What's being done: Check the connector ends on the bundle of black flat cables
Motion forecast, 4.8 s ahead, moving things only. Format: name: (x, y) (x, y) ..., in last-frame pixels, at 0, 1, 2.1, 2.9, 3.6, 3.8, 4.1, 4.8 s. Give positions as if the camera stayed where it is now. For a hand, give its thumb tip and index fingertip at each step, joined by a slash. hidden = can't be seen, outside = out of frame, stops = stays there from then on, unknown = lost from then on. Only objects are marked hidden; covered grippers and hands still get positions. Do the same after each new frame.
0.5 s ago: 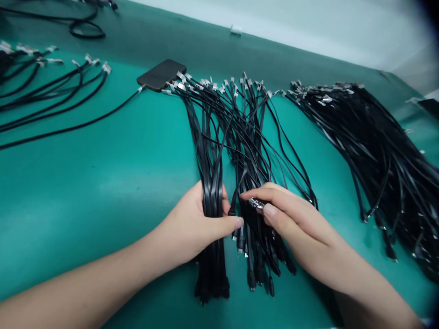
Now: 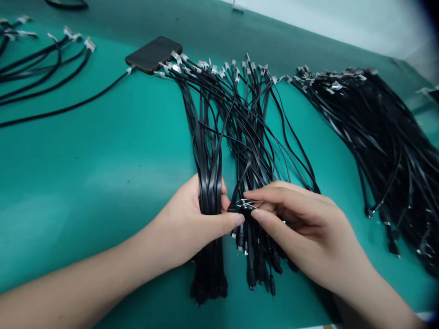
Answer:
small metal clipper tool: (247, 205) (248, 207) (245, 231) (266, 183) (268, 187) (253, 200) (249, 205) (246, 207)
left hand: (243, 216)/(223, 197) (244, 219)/(225, 196) (239, 211)/(230, 193) (251, 231)/(235, 205) (250, 216)/(238, 205) (246, 212)/(234, 204) (247, 214)/(233, 209) (249, 218)/(230, 207)
right hand: (255, 207)/(244, 200) (254, 208)/(243, 204) (254, 227)/(240, 236) (273, 188)/(261, 184) (265, 196)/(261, 188) (258, 205)/(253, 208) (253, 208)/(245, 212) (249, 212)/(243, 217)

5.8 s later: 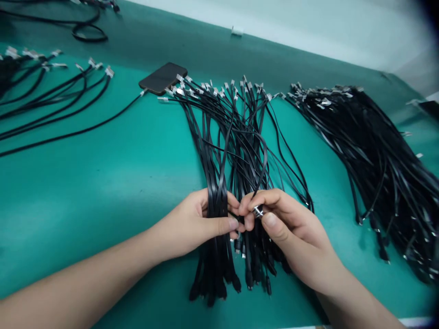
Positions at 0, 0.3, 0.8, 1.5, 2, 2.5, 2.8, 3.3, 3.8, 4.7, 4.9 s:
small metal clipper tool: (259, 211) (259, 207) (247, 217) (244, 217) (252, 207) (251, 226) (236, 245) (256, 201) (252, 211) (246, 215) (246, 215)
left hand: (247, 225)/(240, 214) (248, 232)/(231, 213) (252, 227)/(225, 211) (245, 229)/(225, 212) (246, 224)/(226, 211) (236, 220)/(236, 202) (234, 214)/(230, 203) (241, 228)/(230, 217) (240, 221)/(221, 210) stops
right hand: (262, 214)/(248, 212) (261, 206)/(252, 205) (250, 219)/(246, 227) (249, 221)/(244, 229) (258, 209)/(254, 213) (259, 231)/(251, 232) (241, 240)/(236, 250) (260, 204)/(253, 199) (255, 214)/(251, 217) (248, 218)/(244, 222) (249, 218)/(244, 224)

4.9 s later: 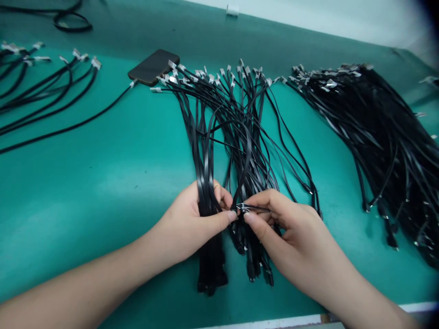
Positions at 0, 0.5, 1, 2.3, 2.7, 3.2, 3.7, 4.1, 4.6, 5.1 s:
small metal clipper tool: (246, 207) (246, 208) (261, 193) (244, 211) (244, 212) (247, 211) (263, 213) (239, 237) (251, 198) (250, 207)
left hand: (237, 212)/(218, 203) (237, 214)/(218, 203) (238, 213)/(219, 202) (239, 214)/(215, 204) (240, 214)/(218, 204) (240, 217)/(219, 204) (235, 215)/(229, 203) (239, 202)/(234, 192) (244, 224)/(229, 209) (239, 218)/(219, 206)
right hand: (249, 211)/(244, 217) (249, 210)/(245, 218) (259, 197)/(257, 194) (248, 214)/(247, 221) (248, 215)/(246, 223) (255, 211)/(252, 219) (267, 217)/(260, 217) (241, 233)/(238, 242) (254, 198)/(251, 195) (253, 210)/(253, 221)

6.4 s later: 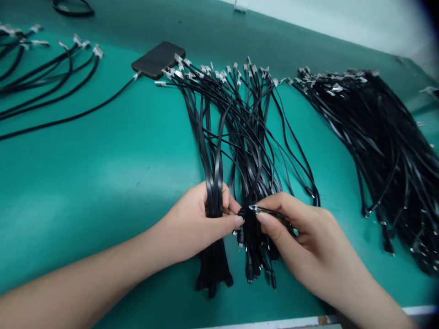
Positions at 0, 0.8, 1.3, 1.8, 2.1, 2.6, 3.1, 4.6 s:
small metal clipper tool: (257, 209) (261, 216) (272, 197) (256, 210) (255, 210) (254, 211) (256, 211) (303, 199)
left hand: (246, 220)/(226, 207) (250, 207)/(240, 200) (246, 225)/(241, 208) (243, 218)/(237, 204) (242, 217)/(237, 203) (244, 219)/(241, 202) (246, 219)/(235, 201) (240, 208)/(241, 198)
right hand: (261, 212)/(260, 219) (260, 219)/(251, 224) (271, 202)/(262, 196) (258, 214)/(256, 225) (256, 214)/(255, 225) (258, 213)/(258, 226) (258, 213)/(251, 219) (295, 207)/(288, 197)

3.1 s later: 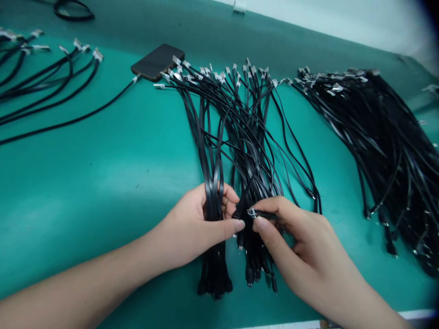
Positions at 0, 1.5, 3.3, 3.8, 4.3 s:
bundle of black flat cables: (213, 194) (216, 192) (192, 152) (198, 166) (203, 177)
small metal clipper tool: (255, 214) (302, 202) hidden hidden hidden
left hand: (246, 222)/(235, 204) (239, 210)/(241, 200) (246, 179)/(248, 168) unknown
right hand: (257, 216)/(250, 221) (295, 210)/(287, 200) unknown

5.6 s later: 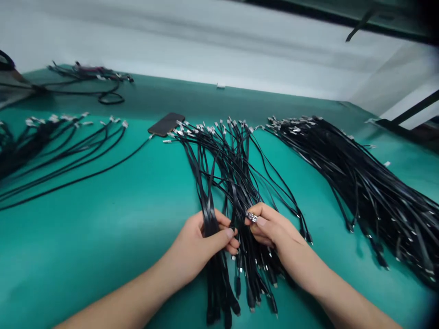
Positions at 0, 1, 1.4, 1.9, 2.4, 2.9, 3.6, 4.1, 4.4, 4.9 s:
small metal clipper tool: (252, 218) (242, 227) (243, 227) (247, 222) (242, 226) (242, 227) (243, 226) (243, 223) (242, 225) (242, 227)
right hand: (252, 213)/(246, 229) (243, 228)/(235, 234) (245, 231)/(240, 239) (249, 224)/(242, 230) (245, 229)/(235, 235) (246, 230)/(238, 241) (249, 236)/(243, 236) (246, 228)/(241, 240) (244, 226)/(237, 240) (246, 229)/(235, 237)

